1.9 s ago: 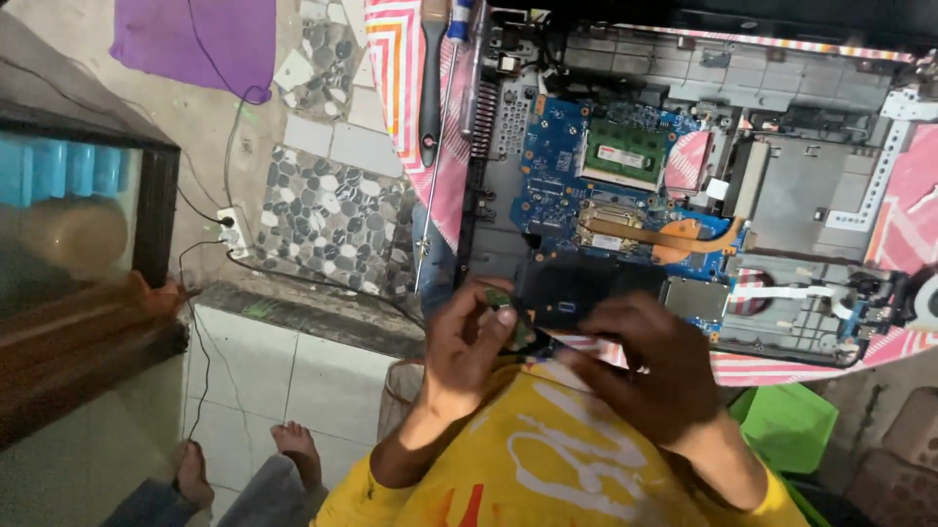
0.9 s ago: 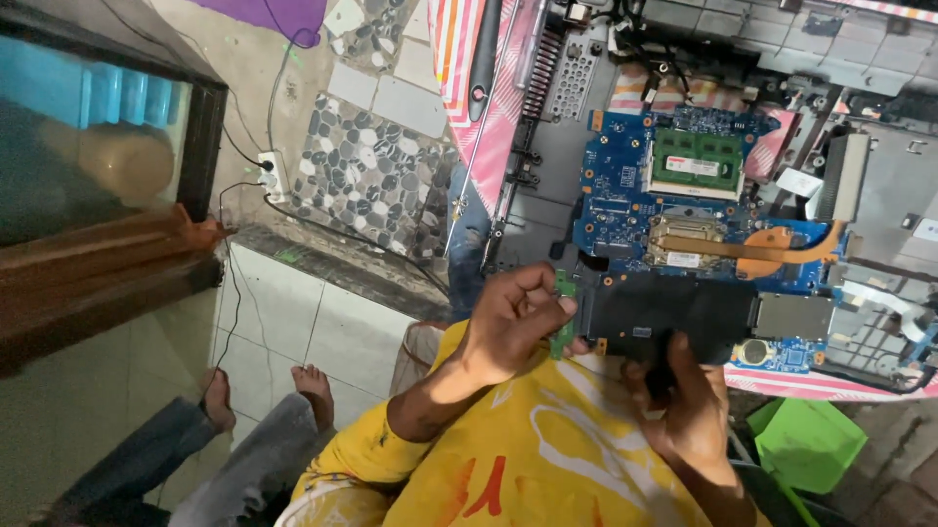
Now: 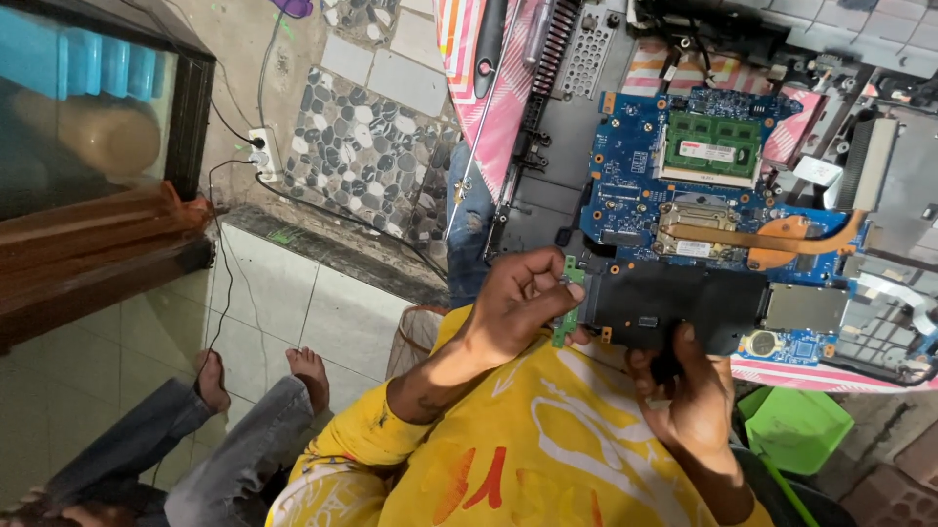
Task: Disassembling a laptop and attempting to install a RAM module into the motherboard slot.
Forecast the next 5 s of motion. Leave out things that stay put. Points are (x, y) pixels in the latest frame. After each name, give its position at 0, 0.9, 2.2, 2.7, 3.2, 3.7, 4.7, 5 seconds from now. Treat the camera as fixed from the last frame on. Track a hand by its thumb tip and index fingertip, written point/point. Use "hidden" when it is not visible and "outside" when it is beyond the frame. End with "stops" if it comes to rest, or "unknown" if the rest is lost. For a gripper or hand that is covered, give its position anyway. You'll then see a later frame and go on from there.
blue laptop motherboard: (711, 231) (711, 227) (722, 216) (729, 217) (686, 218) (681, 207) (692, 219) (694, 222)
small green circuit board: (569, 300) (567, 296) (568, 280) (561, 298) (554, 315) (562, 238) (563, 215) (545, 267)
left hand: (579, 299)/(560, 304) (574, 293)/(561, 302) (563, 303)/(566, 223) (571, 326)/(600, 288) (558, 319)/(574, 281) (568, 240)/(570, 224) (559, 223)/(569, 200) (540, 264)/(561, 250)
right hand: (690, 330)/(667, 317) (688, 330)/(665, 322) (704, 334)/(663, 319) (698, 338)/(658, 315) (669, 324)/(642, 330) (658, 308)/(639, 330) (666, 315)/(635, 332) (667, 320)/(649, 323)

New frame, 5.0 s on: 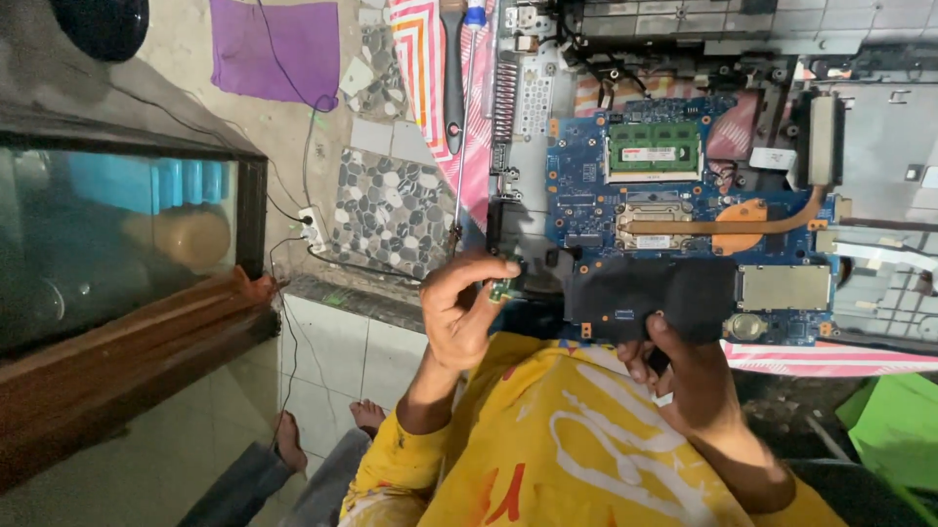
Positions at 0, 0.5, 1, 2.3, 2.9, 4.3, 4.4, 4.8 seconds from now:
small green circuit board: (503, 290) (538, 292) (542, 293) (536, 290) (527, 289) (538, 293) stops
left hand: (502, 288)/(511, 273) (534, 310)/(519, 256) (534, 314)/(534, 250) (530, 298)/(543, 273) (522, 304)/(512, 253) (532, 312)/(527, 311) stops

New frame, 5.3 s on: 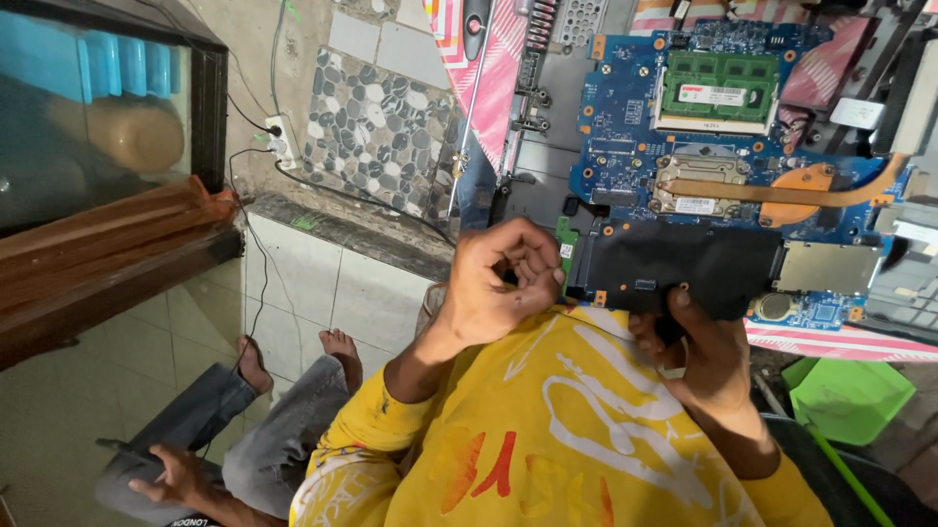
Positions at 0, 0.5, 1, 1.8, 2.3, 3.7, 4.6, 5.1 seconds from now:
blue laptop motherboard: (718, 187) (717, 187) (722, 189) (733, 174) (790, 227) (758, 320) (859, 299) (733, 434)
small green circuit board: (567, 253) (566, 257) (568, 259) (534, 230) (551, 268) (600, 491) (417, 395) outside
left hand: (558, 277)/(554, 271) (556, 278)/(552, 273) (560, 280)/(556, 273) (523, 249)/(507, 158) (533, 288)/(548, 211) (577, 525)/(609, 445) (403, 420)/(421, 368) outside/(490, 524)
right hand: (679, 289)/(657, 312) (680, 294)/(660, 304) (682, 295)/(664, 307) (715, 294)/(685, 299) (726, 340)/(690, 348) (794, 416)/(755, 464) (716, 388)/(700, 413) (664, 356)/(660, 371)

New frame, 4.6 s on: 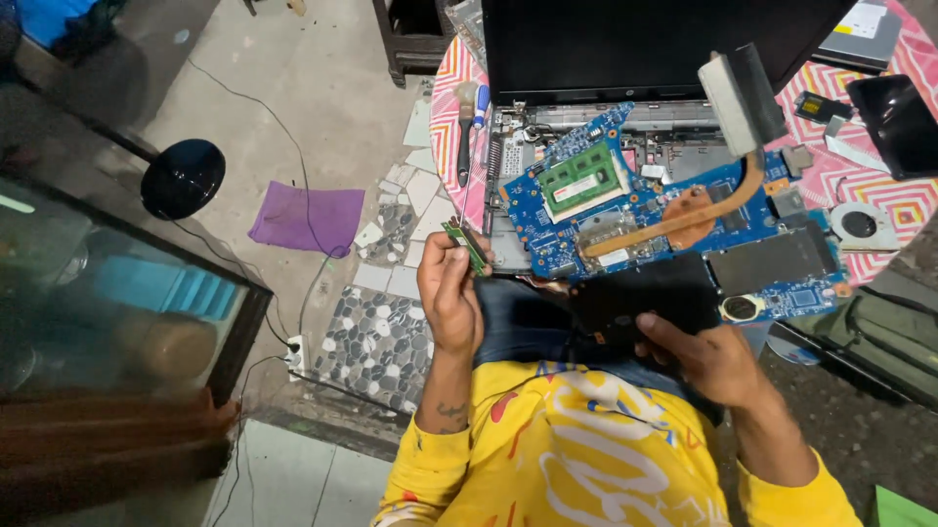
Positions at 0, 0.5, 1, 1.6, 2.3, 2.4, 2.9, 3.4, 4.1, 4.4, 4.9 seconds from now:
blue laptop motherboard: (652, 234) (623, 286) (588, 258) (596, 237) (589, 210) (591, 204) (705, 299) (755, 289) (723, 291) (691, 286) (565, 199)
small green circuit board: (466, 247) (492, 260) (478, 226) (487, 211) (469, 182) (461, 195) (686, 440) (581, 301) (623, 327) (602, 316) (499, 248)
left hand: (461, 249)/(467, 241) (498, 267)/(500, 258) (469, 229)/(470, 222) (481, 219)/(482, 223) (465, 188)/(466, 192) (461, 196)/(459, 201) (675, 414)/(672, 422) (580, 314)/(576, 297) (616, 335)/(616, 320) (598, 323)/(592, 307) (501, 256)/(493, 247)
right hand: (636, 320)/(645, 357) (614, 338)/(619, 356) (624, 324)/(643, 350) (624, 309)/(638, 316) (718, 238)/(708, 277) (737, 221)/(722, 259) (769, 172)/(726, 170) (858, 162)/(820, 166) (797, 163)/(753, 172) (744, 133)/(695, 140) (692, 108)/(666, 126)

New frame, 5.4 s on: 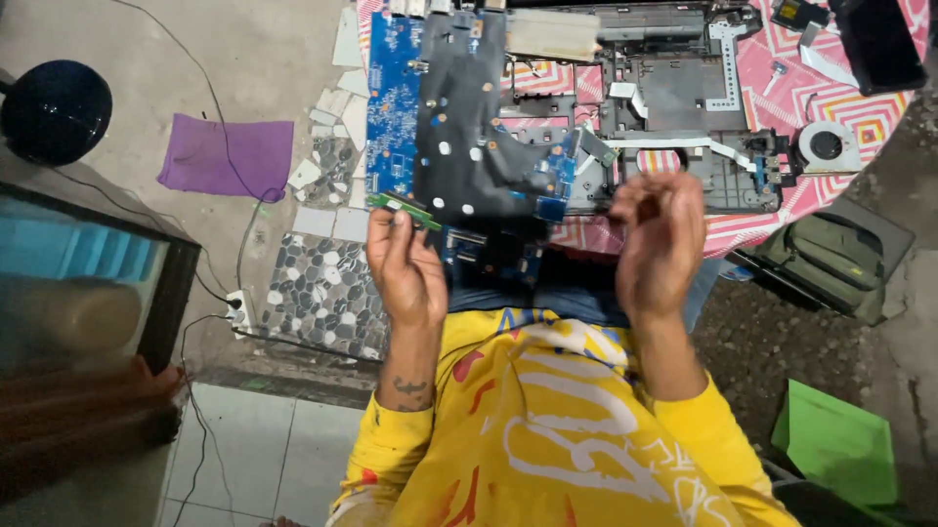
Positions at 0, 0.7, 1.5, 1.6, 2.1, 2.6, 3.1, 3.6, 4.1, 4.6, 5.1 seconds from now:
blue laptop motherboard: (454, 146) (687, 147) (671, 151) (670, 152) (652, 151) (647, 152) (652, 157) (650, 157) (640, 157) stops
small green circuit board: (405, 212) (513, 239) (574, 257) (576, 256) (587, 246) (558, 270) (566, 267) (560, 253) (535, 211) (511, 200) (516, 211)
left hand: (398, 210)/(397, 210) (507, 245)/(502, 227) (571, 266)/(570, 252) (574, 268)/(573, 254) (588, 280)/(581, 251) (548, 267)/(564, 249) (553, 273)/(544, 235) (550, 265)/(535, 215) (527, 239)/(510, 226) (523, 231)/(511, 223) (538, 234)/(517, 228)
right hand: (687, 190)/(660, 173) (729, 257)/(709, 215) (725, 229)/(701, 223) (718, 225)/(695, 224) (710, 227)/(691, 223) (707, 226)/(688, 225) (705, 234)/(685, 210) (702, 234)/(687, 218) (692, 241)/(672, 212) (683, 238)/(672, 223) (680, 238)/(668, 219)

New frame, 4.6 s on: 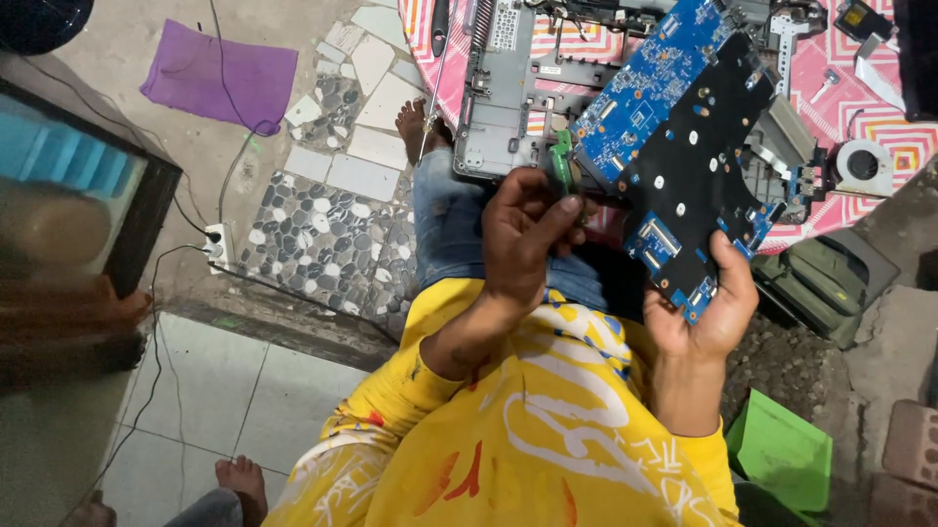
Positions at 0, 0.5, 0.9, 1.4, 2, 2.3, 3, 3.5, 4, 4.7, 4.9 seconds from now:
blue laptop motherboard: (686, 149) (686, 147) (683, 148) (683, 148) (682, 150) (682, 150) (681, 156) (683, 156) (680, 156) (662, 175) (660, 173)
small green circuit board: (564, 164) (569, 175) (568, 174) (568, 174) (566, 174) (566, 173) (560, 175) (556, 180) (552, 198) (551, 263) (554, 258)
left hand: (572, 198)/(558, 189) (589, 204)/(566, 194) (586, 202)/(565, 196) (586, 203)/(564, 199) (583, 202)/(560, 196) (583, 202)/(561, 196) (581, 199)/(558, 196) (578, 199)/(565, 187) (539, 210)/(527, 126) (537, 283)/(541, 235) (544, 278)/(540, 236)
right hand: (724, 234)/(713, 219) (719, 235)/(707, 215) (717, 235)/(707, 215) (716, 232)/(704, 213) (715, 236)/(704, 217) (714, 236)/(702, 216) (710, 241)/(714, 215) (701, 249)/(721, 227) (714, 259)/(718, 232) (712, 282)/(714, 223) (711, 277)/(712, 220)

